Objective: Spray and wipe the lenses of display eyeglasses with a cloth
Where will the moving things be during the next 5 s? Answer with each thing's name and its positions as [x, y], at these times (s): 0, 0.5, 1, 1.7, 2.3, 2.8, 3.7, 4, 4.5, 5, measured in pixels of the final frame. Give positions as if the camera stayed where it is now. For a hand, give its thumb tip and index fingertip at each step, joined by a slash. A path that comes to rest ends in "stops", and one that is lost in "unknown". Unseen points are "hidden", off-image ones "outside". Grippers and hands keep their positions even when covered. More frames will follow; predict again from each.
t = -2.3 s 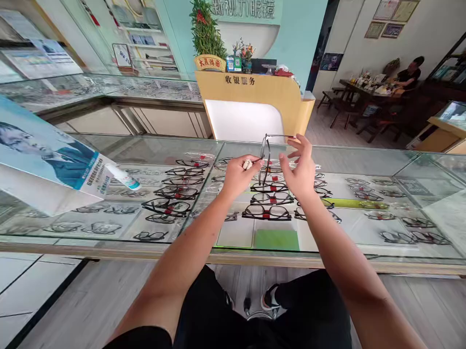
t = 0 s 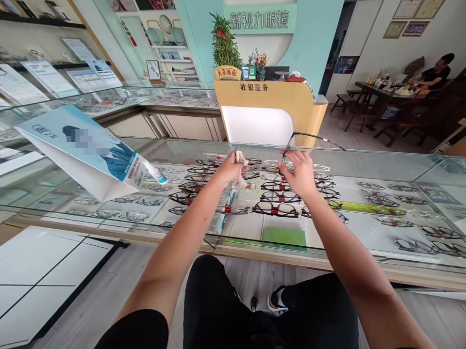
dark-framed eyeglasses: [287, 151] [288, 152] [291, 152] [290, 152] [271, 163] [276, 159] [289, 150] stops
cream cleaning cloth: [240, 167] [236, 182] stops
small white spray bottle: [154, 172] [154, 172] [154, 172] [237, 147] [256, 162] [258, 163] [205, 153] [149, 163] [139, 184] [138, 185]
left hand: [247, 164]/[245, 158] [184, 162]/[176, 151] [172, 176]/[158, 173] [222, 117]/[237, 150] [259, 151]/[259, 162] [262, 152]/[261, 165] [215, 156]/[212, 156] [163, 168]/[157, 165] [152, 186]/[141, 186] [191, 179]/[189, 173]
right hand: [280, 162]/[279, 156] [283, 161]/[280, 159] [288, 158]/[284, 160] [285, 156]/[281, 162] [270, 165]/[267, 176] [276, 159]/[270, 169] [290, 150]/[280, 156] stops

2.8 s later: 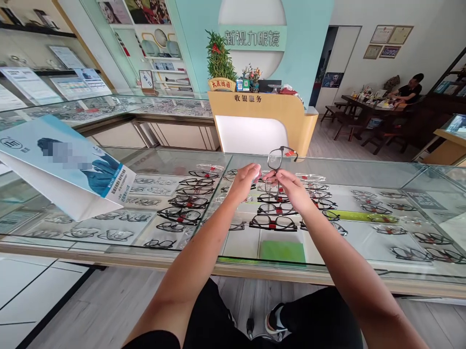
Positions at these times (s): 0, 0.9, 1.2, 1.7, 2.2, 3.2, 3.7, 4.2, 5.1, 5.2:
dark-framed eyeglasses: [275, 172] [286, 163] [285, 164] [285, 165] [284, 165] [282, 166] [296, 158] [298, 157] [269, 171] [269, 171]
cream cleaning cloth: [233, 195] [233, 195] [233, 195] [233, 195] [233, 195] [237, 182] [266, 179] [269, 176] [262, 162] [264, 163]
small white spray bottle: [256, 175] [200, 167] [138, 177] [126, 200] stops
left hand: [260, 165]/[259, 177] [211, 169]/[207, 169] [153, 182]/[147, 179] [139, 202]/[127, 202] [184, 193]/[182, 187] [247, 164]/[240, 165] [273, 164]/[268, 161] [263, 169]/[258, 171] [264, 162]/[252, 171] [268, 165]/[255, 173]
right hand: [274, 173]/[268, 182] [288, 163]/[278, 168] [287, 164]/[277, 168] [287, 165]/[278, 169] [287, 165]/[277, 169] [286, 167]/[275, 171] [299, 158]/[289, 161] [301, 157]/[292, 160] [269, 177]/[265, 186] [268, 178]/[265, 187]

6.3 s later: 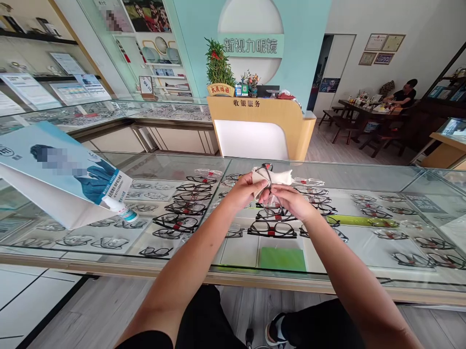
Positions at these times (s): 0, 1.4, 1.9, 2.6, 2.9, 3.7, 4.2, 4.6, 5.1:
left hand: [270, 181]/[265, 185] [267, 180]/[269, 187] [274, 186]/[271, 180] [273, 179]/[269, 180] [262, 169]/[259, 182] [277, 183]/[269, 181] [264, 172]/[263, 182] [272, 188]/[273, 180] [276, 188]/[271, 182]
right hand: [269, 189]/[265, 199] [269, 194]/[268, 204] [271, 188]/[274, 203] [270, 192]/[268, 204] [270, 189]/[267, 203] [270, 189]/[271, 205] stops

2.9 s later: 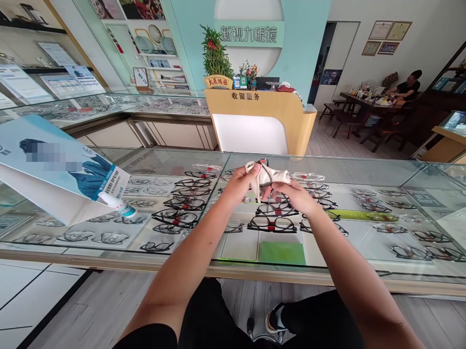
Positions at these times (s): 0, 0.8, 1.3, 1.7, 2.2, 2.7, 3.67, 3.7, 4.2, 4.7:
dark-framed eyeglasses: [269, 179] [272, 179] [274, 180] [275, 179] [273, 180] [273, 180] [287, 165] [285, 165] [281, 169] [281, 168]
cream cleaning cloth: [265, 176] [265, 175] [266, 177] [268, 173] [266, 175] [265, 176] [272, 186] stops
left hand: [262, 164]/[259, 177] [277, 178]/[269, 176] [264, 167]/[263, 177] [272, 183]/[273, 174] [277, 183]/[271, 177] [278, 180]/[269, 176] [270, 171]/[272, 184] [272, 173]/[273, 186] [275, 178]/[271, 190] [281, 187]/[279, 189]
right hand: [269, 184]/[267, 198] [270, 183]/[271, 200] [275, 181]/[272, 198] [277, 180]/[273, 196] [273, 182]/[271, 199] [271, 183]/[269, 198] [290, 164]/[277, 175] [289, 165]/[276, 175] [283, 170]/[267, 173] [284, 166]/[270, 173]

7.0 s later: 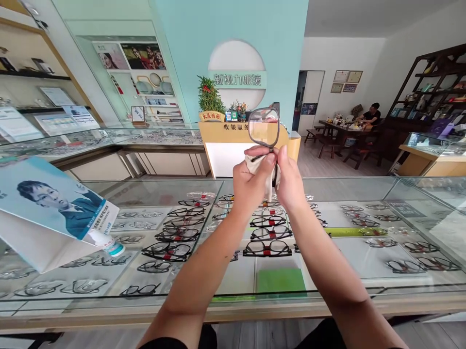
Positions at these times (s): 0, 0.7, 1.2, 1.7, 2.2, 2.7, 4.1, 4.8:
dark-framed eyeglasses: [267, 145] [274, 146] [269, 149] [273, 147] [275, 146] [269, 148] [280, 168] [283, 174]
cream cleaning cloth: [262, 173] [268, 172] [261, 172] [268, 173] [269, 170] [263, 173] [225, 166] [239, 176]
left hand: [274, 151]/[272, 155] [273, 170]/[273, 171] [277, 160]/[272, 174] [264, 156]/[272, 171] [277, 176]/[276, 170] [267, 154]/[268, 168] [240, 169]/[237, 161] [272, 188]/[261, 148]
right hand: [281, 141]/[248, 154] [277, 142]/[261, 150] [274, 148]/[251, 155] [276, 144]/[259, 150] [280, 142]/[263, 148] [273, 148]/[253, 151] [279, 164]/[276, 189] [280, 170]/[280, 198]

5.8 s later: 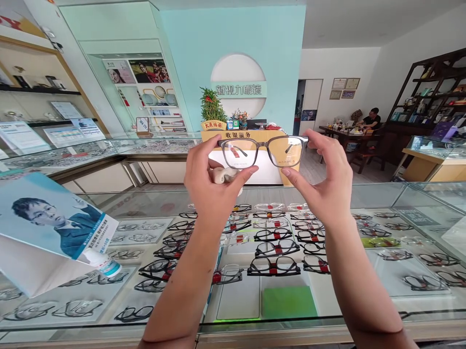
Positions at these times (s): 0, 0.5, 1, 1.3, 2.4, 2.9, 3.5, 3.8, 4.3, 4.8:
cream cleaning cloth: [224, 175] [225, 174] [227, 174] [235, 177] [234, 176] [233, 175] [232, 175] [234, 178] [237, 180] [230, 173]
left hand: [253, 166]/[221, 137] [252, 164]/[221, 134] [254, 165]/[222, 137] [262, 169]/[229, 142] [260, 168]/[229, 140] [258, 166]/[230, 141] [259, 167]/[227, 140] [259, 167]/[226, 140] [262, 168]/[230, 141] [253, 164]/[224, 138]
right hand: [284, 169]/[299, 130] [283, 166]/[298, 130] [285, 165]/[299, 128] [286, 167]/[301, 129] [283, 168]/[300, 132] [284, 168]/[300, 131] [284, 169]/[299, 132] [284, 168]/[299, 132] [294, 163]/[300, 131] [301, 159]/[303, 128]

